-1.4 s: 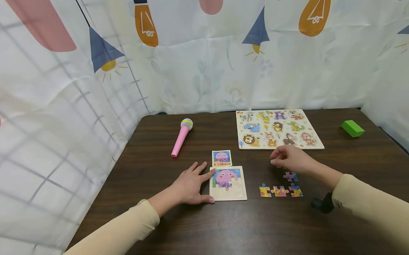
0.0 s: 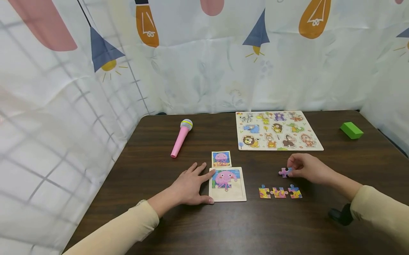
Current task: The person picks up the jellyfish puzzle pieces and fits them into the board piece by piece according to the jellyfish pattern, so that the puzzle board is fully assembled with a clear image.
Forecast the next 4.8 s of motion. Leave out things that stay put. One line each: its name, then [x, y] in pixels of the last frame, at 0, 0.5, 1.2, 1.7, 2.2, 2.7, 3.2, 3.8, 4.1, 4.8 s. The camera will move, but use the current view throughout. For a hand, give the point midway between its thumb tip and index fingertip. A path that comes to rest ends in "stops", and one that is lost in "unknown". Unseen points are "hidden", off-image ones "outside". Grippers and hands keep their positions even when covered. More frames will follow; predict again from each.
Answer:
pink and blue jigsaw piece: [286, 172] [260, 168] [236, 182] [236, 183] [236, 184] [237, 183] [236, 184] [236, 183] [235, 184] hidden
right hand: [284, 173] [258, 168] [232, 181] [232, 183] [232, 182] [231, 182] [229, 181] [227, 179] [224, 184] [223, 194]

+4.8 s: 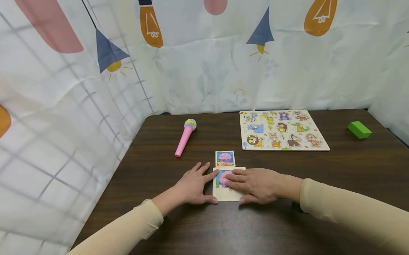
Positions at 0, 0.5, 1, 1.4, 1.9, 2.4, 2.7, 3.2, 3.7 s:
yellow corner jigsaw piece with blue tab: [269, 193] [269, 193] [269, 193] [268, 193] [267, 191] [265, 190] [263, 188] [257, 180] [242, 182]
right hand: [226, 194] [226, 186] [257, 178] [262, 192] [261, 194] [258, 195] [257, 190] [251, 183] [237, 181]

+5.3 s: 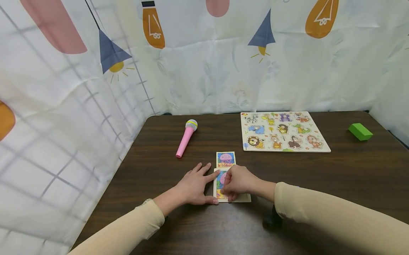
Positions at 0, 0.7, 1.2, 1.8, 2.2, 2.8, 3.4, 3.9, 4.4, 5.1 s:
right hand: [218, 193] [218, 190] [217, 190] [217, 188] [222, 190] [220, 203] [221, 209] [220, 209] [224, 209] [229, 202]

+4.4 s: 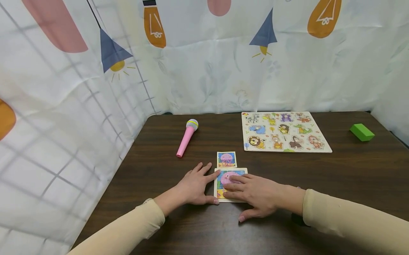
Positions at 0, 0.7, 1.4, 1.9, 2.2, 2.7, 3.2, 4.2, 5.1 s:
pink and yellow edge jigsaw piece: hidden hidden hidden [285, 196] [285, 196] [285, 195] [283, 193] [245, 186] [232, 194]
right hand: [225, 210] [230, 203] [232, 198] [258, 182] [274, 188] [282, 197] [279, 195] [244, 186] [229, 196]

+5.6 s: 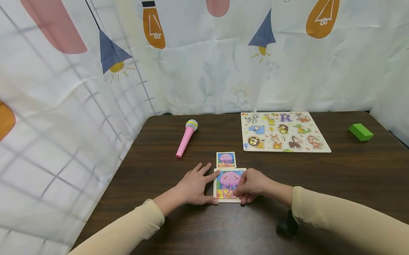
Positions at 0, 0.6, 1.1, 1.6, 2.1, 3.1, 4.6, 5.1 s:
blue, yellow and pink corner jigsaw piece: [300, 194] [300, 194] [300, 194] [300, 194] [300, 194] [300, 194] [303, 193] [301, 185]
right hand: [230, 197] [230, 195] [228, 194] [230, 196] [230, 196] [260, 185] [300, 196] [296, 189]

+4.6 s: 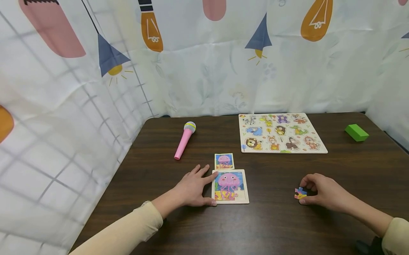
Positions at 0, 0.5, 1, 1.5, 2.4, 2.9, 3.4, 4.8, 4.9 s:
blue, yellow and pink corner jigsaw piece: [300, 193] [297, 185] [289, 184] [268, 186] [240, 194] stops
right hand: [297, 197] [293, 190] [285, 185] [263, 186] [236, 194] [236, 196] [236, 196] [234, 192] [234, 192]

